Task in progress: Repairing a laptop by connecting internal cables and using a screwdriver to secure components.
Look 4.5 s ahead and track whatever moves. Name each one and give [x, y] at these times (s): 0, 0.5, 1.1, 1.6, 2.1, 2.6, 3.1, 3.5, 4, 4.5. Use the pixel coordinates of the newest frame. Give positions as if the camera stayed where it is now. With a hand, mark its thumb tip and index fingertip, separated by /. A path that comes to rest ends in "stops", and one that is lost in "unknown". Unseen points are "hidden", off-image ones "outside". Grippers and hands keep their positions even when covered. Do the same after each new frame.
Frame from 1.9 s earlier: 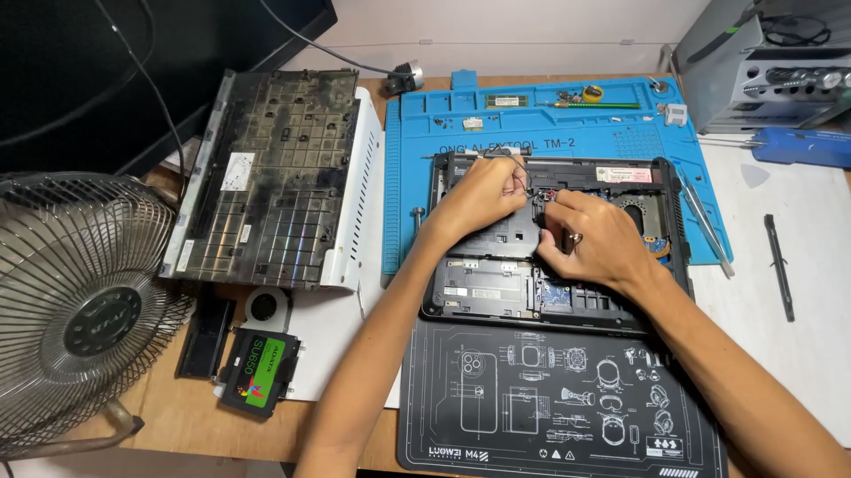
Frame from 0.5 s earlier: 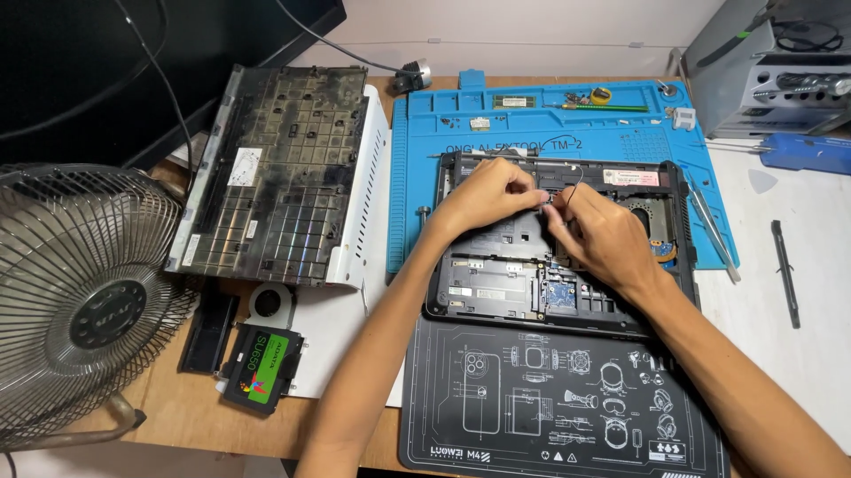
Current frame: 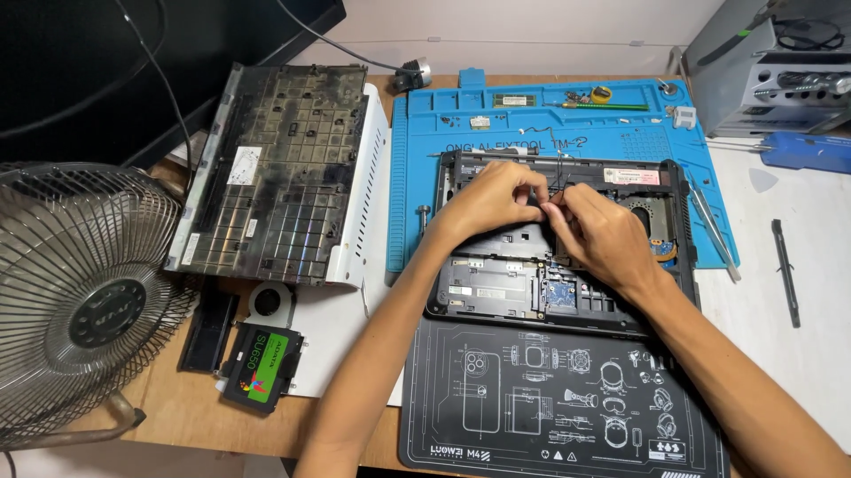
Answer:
thin black antenna cable: [558, 170] [556, 178] [556, 177] [545, 174] [543, 170] [543, 159] [545, 157] [545, 157] [548, 150] [553, 143]
thin black antenna cable: [539, 190] [540, 173] [539, 169] [536, 161] [535, 162] [532, 149] stops
left hand: [538, 219]/[544, 210] [534, 210]/[536, 209] [534, 209]/[531, 209] [532, 204]/[530, 204] [544, 216]/[537, 195] [542, 197]/[531, 194] stops
right hand: [551, 207]/[557, 213] [547, 210]/[553, 209] [552, 213]/[555, 212] [586, 197]/[574, 196] [563, 200]/[569, 192] [563, 198]/[568, 196] stops

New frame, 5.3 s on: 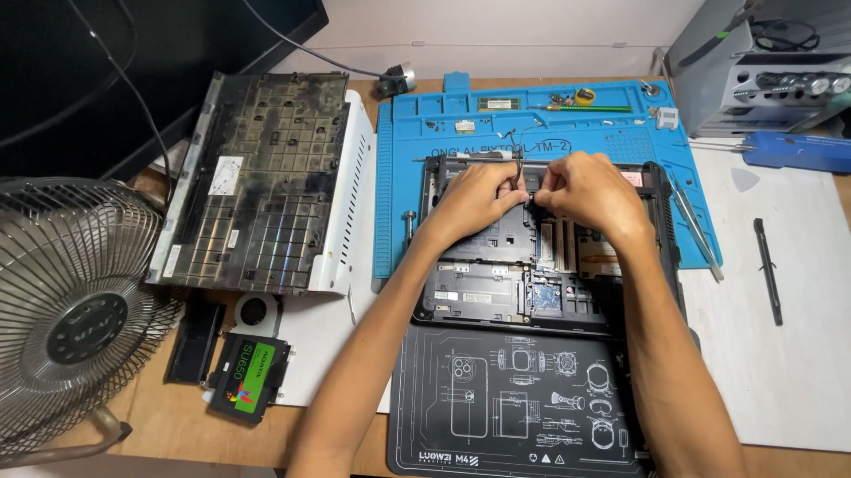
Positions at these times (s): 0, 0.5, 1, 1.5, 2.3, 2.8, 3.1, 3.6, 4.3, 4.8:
right hand: [542, 204]/[549, 210] [539, 204]/[547, 208] [542, 205]/[548, 208] [542, 208]/[549, 208] [538, 204]/[547, 207] [535, 203]/[547, 207] [537, 200]/[548, 204] [543, 195]/[552, 198] [543, 205]/[549, 203] [541, 200]/[546, 192]

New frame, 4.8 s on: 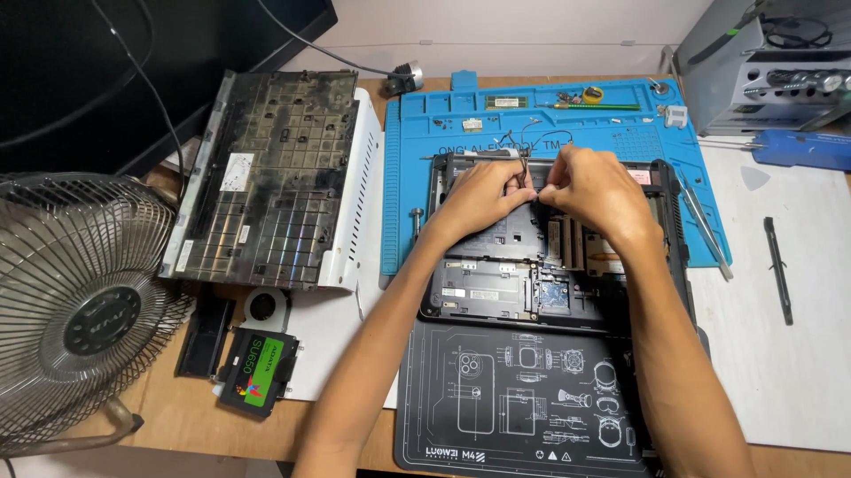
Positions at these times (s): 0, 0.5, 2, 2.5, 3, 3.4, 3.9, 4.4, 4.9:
thin black antenna cable: [541, 139] [542, 141] [559, 164] [559, 164] [559, 163] [547, 159] [544, 159] [540, 158] [534, 151]

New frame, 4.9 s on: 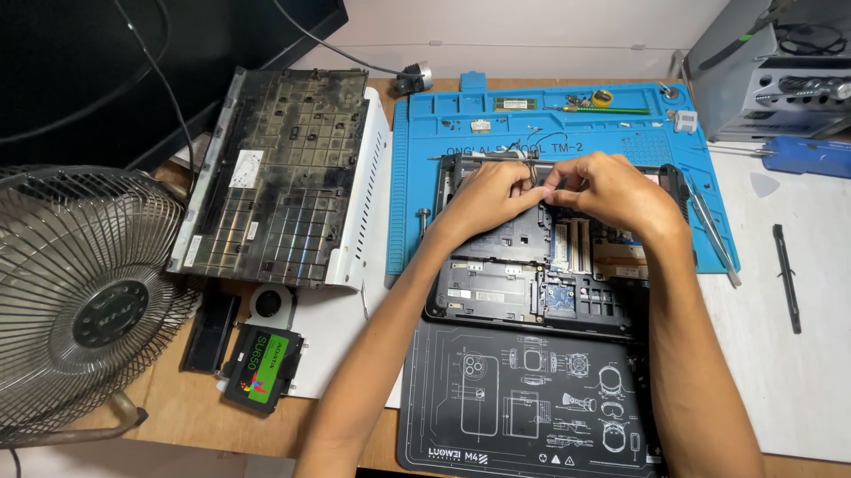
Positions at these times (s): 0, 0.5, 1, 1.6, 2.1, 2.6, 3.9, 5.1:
thin black antenna cable: [543, 154] [543, 151] [549, 153] [553, 157] [552, 157] [559, 160] [561, 164] [564, 157]
left hand: [542, 194]/[522, 201] [543, 179]/[523, 190] [548, 181]/[525, 193] [546, 184]/[520, 202] [541, 187]/[508, 205] [541, 185]/[508, 206] [558, 168]/[535, 199] [544, 166]/[529, 189]
right hand: [547, 200]/[549, 202] [556, 198]/[556, 194] [558, 205]/[552, 182] [555, 204]/[563, 169] [556, 204]/[560, 170] [556, 201]/[558, 186] [575, 196]/[568, 208] [544, 197]/[546, 189]

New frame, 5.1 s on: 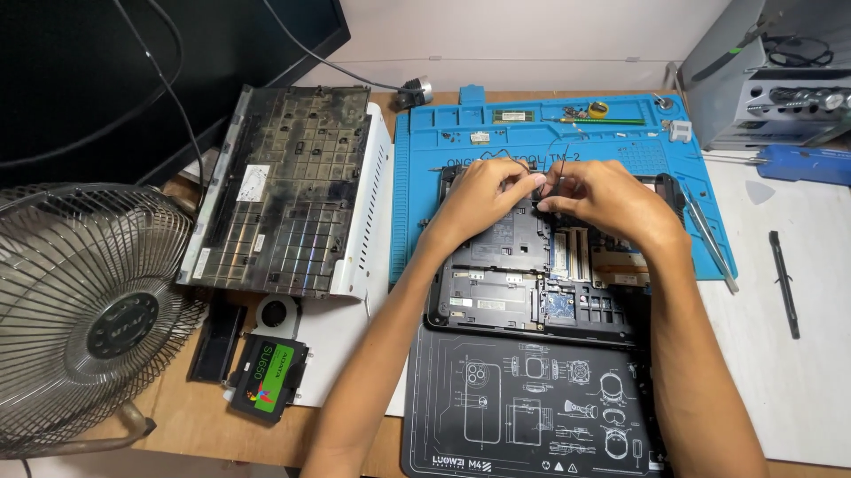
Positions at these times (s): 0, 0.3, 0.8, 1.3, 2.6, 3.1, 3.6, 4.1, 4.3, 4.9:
thin black antenna cable: [561, 167] [558, 165] [556, 162] [556, 160] [564, 155] [566, 164] [574, 172] [585, 173] [586, 173] [577, 173]
thin black antenna cable: [521, 161] [525, 149] [529, 148] [530, 145] [511, 173] [527, 177] [527, 182] [527, 185] [526, 185] [523, 179]
left hand: [541, 177]/[528, 198] [547, 190]/[535, 204] [525, 190]/[512, 198] [470, 171]/[467, 181] [470, 168]/[466, 175] [485, 176]/[481, 187] [487, 181]/[483, 187] [488, 184]/[479, 189] [488, 184]/[480, 190] [411, 205]/[426, 192]
right hand: [542, 206]/[545, 199] [543, 206]/[545, 205] [541, 200]/[542, 199] [541, 198]/[546, 200] [554, 162]/[562, 175] [598, 193]/[574, 173] [624, 193]/[602, 192] [660, 188]/[643, 188] [656, 190]/[643, 190] [646, 188]/[638, 185]

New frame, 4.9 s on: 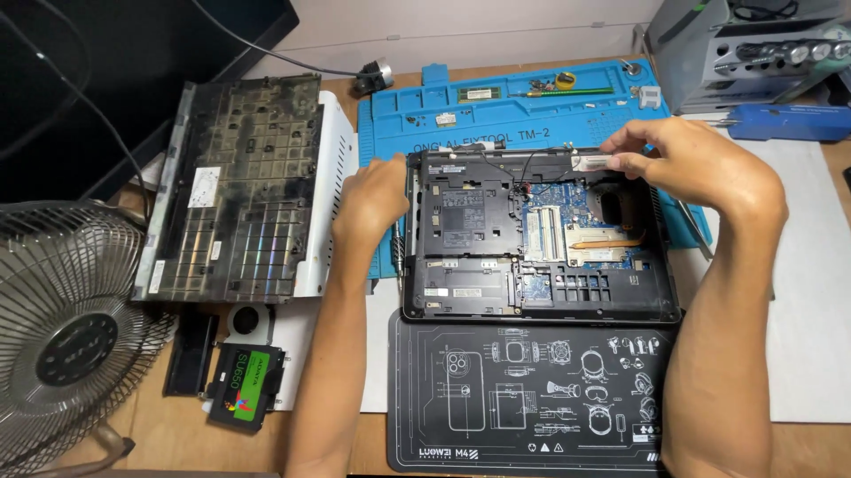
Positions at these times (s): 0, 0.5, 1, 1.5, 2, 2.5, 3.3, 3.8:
gray and black precision screwdriver: [469, 147] [469, 147] [465, 134] [467, 136] [469, 130] [471, 148] [468, 142] [463, 143]
left hand: [380, 197]/[396, 182] [407, 158]/[409, 153] [459, 155]/[450, 153] [462, 155]/[446, 158] [445, 154]/[446, 152] [455, 153]/[442, 145] [439, 154]/[440, 148] [434, 154]/[438, 148]
right hand: [615, 162]/[607, 159] [576, 160]/[568, 150] [513, 166]/[515, 151] stops

